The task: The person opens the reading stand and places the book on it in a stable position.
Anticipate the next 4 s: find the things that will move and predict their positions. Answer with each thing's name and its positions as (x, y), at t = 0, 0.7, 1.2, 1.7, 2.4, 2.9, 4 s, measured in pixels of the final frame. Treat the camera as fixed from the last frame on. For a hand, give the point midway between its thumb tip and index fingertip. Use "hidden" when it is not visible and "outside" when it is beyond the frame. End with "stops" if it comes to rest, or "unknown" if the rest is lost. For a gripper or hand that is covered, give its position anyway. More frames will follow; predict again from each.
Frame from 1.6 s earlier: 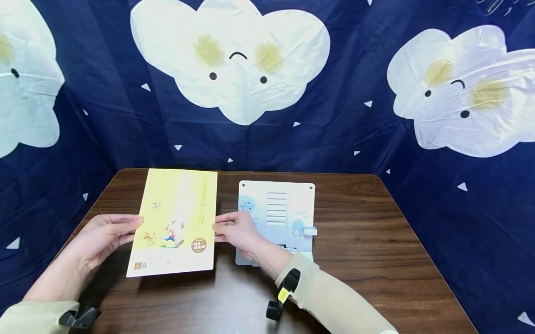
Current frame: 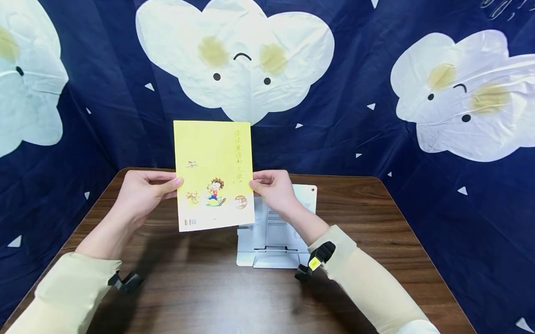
yellow children's book: (215, 175) (232, 167) (243, 163) (253, 162) (265, 165) (271, 169) (277, 181)
left hand: (175, 181) (192, 172) (204, 168) (214, 166) (226, 168) (234, 171) (242, 183)
right hand: (241, 181) (258, 175) (268, 172) (278, 171) (289, 173) (294, 177) (299, 189)

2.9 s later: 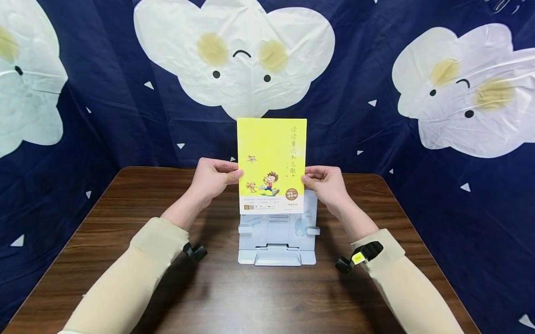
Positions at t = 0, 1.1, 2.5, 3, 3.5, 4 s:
yellow children's book: (272, 167) (277, 179) (277, 197) (276, 202) (278, 205) (276, 208)
left hand: (234, 170) (242, 181) (241, 198) (241, 201) (243, 206) (242, 209)
right hand: (295, 175) (300, 187) (299, 203) (299, 206) (300, 209) (299, 212)

